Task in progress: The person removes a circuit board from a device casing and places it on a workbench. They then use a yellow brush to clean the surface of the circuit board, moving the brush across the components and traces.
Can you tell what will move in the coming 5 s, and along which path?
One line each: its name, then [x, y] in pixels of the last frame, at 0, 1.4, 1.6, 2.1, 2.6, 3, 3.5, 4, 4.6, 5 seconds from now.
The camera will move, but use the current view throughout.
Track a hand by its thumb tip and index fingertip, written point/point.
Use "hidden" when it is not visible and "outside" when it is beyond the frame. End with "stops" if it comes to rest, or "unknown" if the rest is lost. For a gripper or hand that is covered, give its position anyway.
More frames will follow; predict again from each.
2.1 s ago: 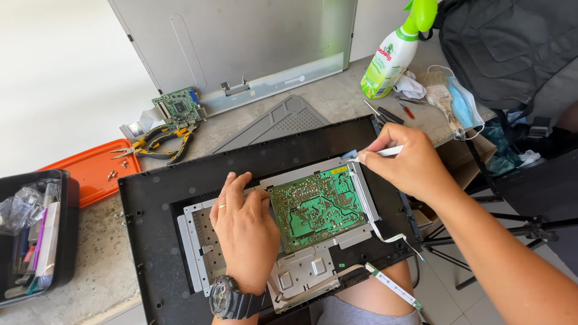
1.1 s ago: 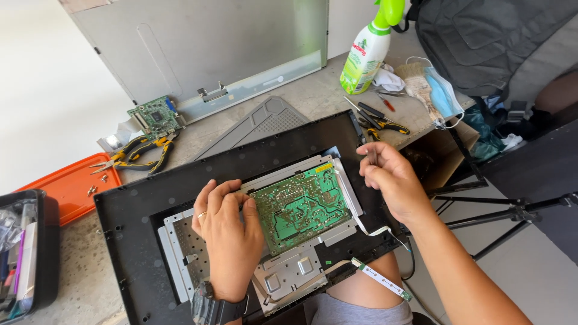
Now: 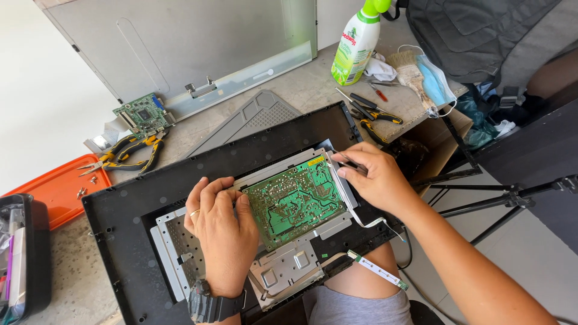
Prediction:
right hand: [340, 171]/[334, 157] [334, 173]/[336, 167] [335, 170]/[338, 166] [336, 169]/[337, 164] [337, 173]/[338, 166] [339, 171]/[342, 165] [341, 178]/[335, 161] [339, 175]/[337, 169] [340, 175]/[342, 168] [341, 176]/[336, 169]

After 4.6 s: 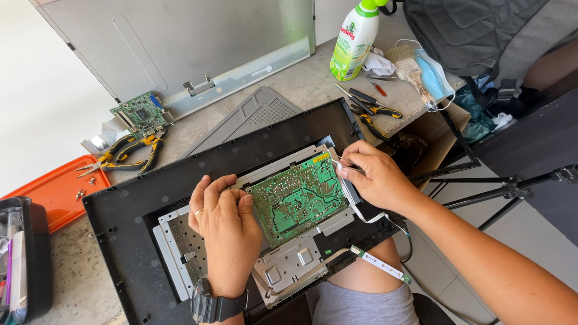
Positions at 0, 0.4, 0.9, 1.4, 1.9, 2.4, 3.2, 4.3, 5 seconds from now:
metal tweezers: [353, 167] [359, 167] [354, 170] [361, 167] [360, 180] [356, 184] [356, 183] [360, 186] [378, 152]
white ribbon cable: [355, 207] [356, 206] [358, 207] [358, 206] [363, 207] [364, 209] [393, 204] [395, 206] [379, 212]
right hand: [341, 171]/[343, 164] [343, 172]/[337, 165] [341, 175]/[341, 170] [345, 176]/[341, 172] [345, 190]/[341, 182] [346, 191]/[350, 191] [347, 191]/[353, 193] [352, 194]/[357, 196] [369, 160]/[361, 150]

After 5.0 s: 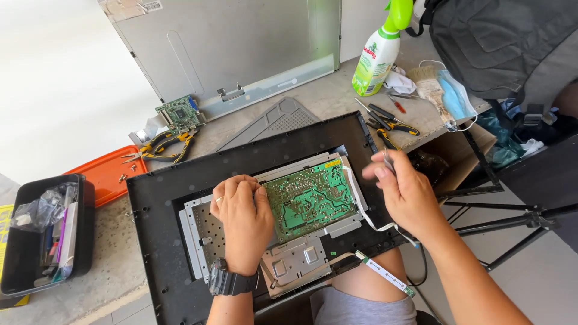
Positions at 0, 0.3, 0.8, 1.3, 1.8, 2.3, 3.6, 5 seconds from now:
printed circuit board: [310, 200] [309, 199] [309, 194] [307, 187] [317, 173] [283, 165] [246, 206] [246, 208]
metal tweezers: [389, 162] [352, 145] [353, 141] [361, 137] [391, 139] [361, 132] [319, 218] [320, 222]
left hand: [257, 190]/[260, 197] [258, 191]/[260, 200] [255, 191]/[258, 198] [254, 187]/[257, 194] [259, 180]/[258, 178] [215, 178]/[222, 179] [209, 253]/[211, 248] [210, 260]/[210, 254]
right hand: [379, 170]/[373, 160] [344, 155]/[342, 157] [338, 150]/[343, 154] [345, 146]/[350, 152] [371, 138]/[376, 140] [341, 126]/[350, 123] [300, 220]/[302, 215] [300, 223]/[302, 220]

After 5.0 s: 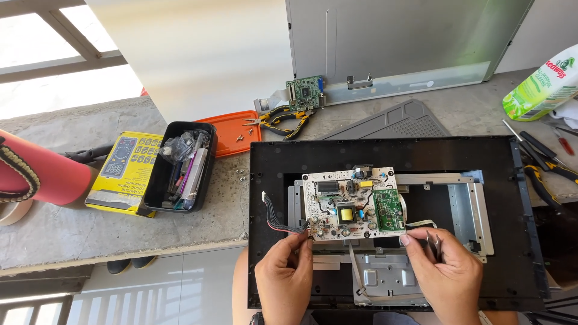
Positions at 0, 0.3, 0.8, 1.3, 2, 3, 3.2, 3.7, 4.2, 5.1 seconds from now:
metal tweezers: [433, 247] [434, 248] [434, 249] [434, 248] [442, 254] [444, 257] [443, 257] [440, 253] [438, 250] [436, 250]
right hand: [407, 240]/[410, 237] [408, 239]/[412, 237] [407, 238]/[410, 239] [408, 239]/[410, 238] [412, 241]/[418, 237] [420, 243]/[420, 231] [419, 243]/[419, 234] [413, 241]/[414, 233] [409, 240]/[412, 231] [410, 241]/[414, 228]

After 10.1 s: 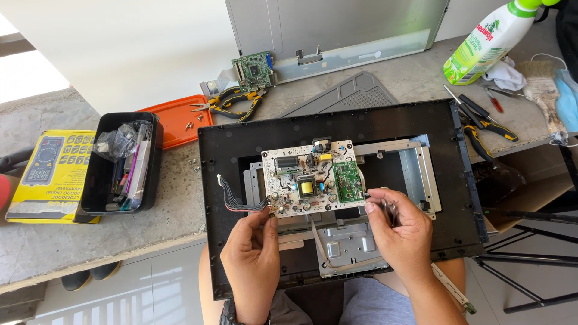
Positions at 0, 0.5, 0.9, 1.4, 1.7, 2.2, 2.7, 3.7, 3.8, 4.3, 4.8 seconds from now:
printed circuit board: [312, 179] [313, 179] [313, 178] [312, 178] [312, 179] [315, 180] [316, 178] [320, 169] [321, 170] [316, 178] [316, 179]
metal tweezers: [391, 212] [392, 212] [390, 211] [440, 201] [467, 216] [402, 226] [401, 214] [412, 195] [412, 198] [402, 218] [404, 221]
left hand: [272, 222]/[268, 211] [272, 222]/[267, 212] [270, 221]/[264, 211] [276, 221]/[264, 210] [276, 221]/[266, 210] [278, 222]/[271, 213] [278, 223]/[271, 209] [275, 219]/[267, 183] [275, 221]/[266, 186] [276, 233]/[269, 207] [277, 230]/[273, 212]
right hand: [370, 205]/[370, 194] [376, 203]/[373, 189] [375, 203]/[370, 191] [421, 190]/[414, 183] [449, 191]/[427, 188] [378, 218]/[377, 203] [371, 208]/[372, 197] [384, 192]/[380, 165] [384, 195]/[380, 170] [376, 216]/[369, 197] [377, 216]/[369, 199]

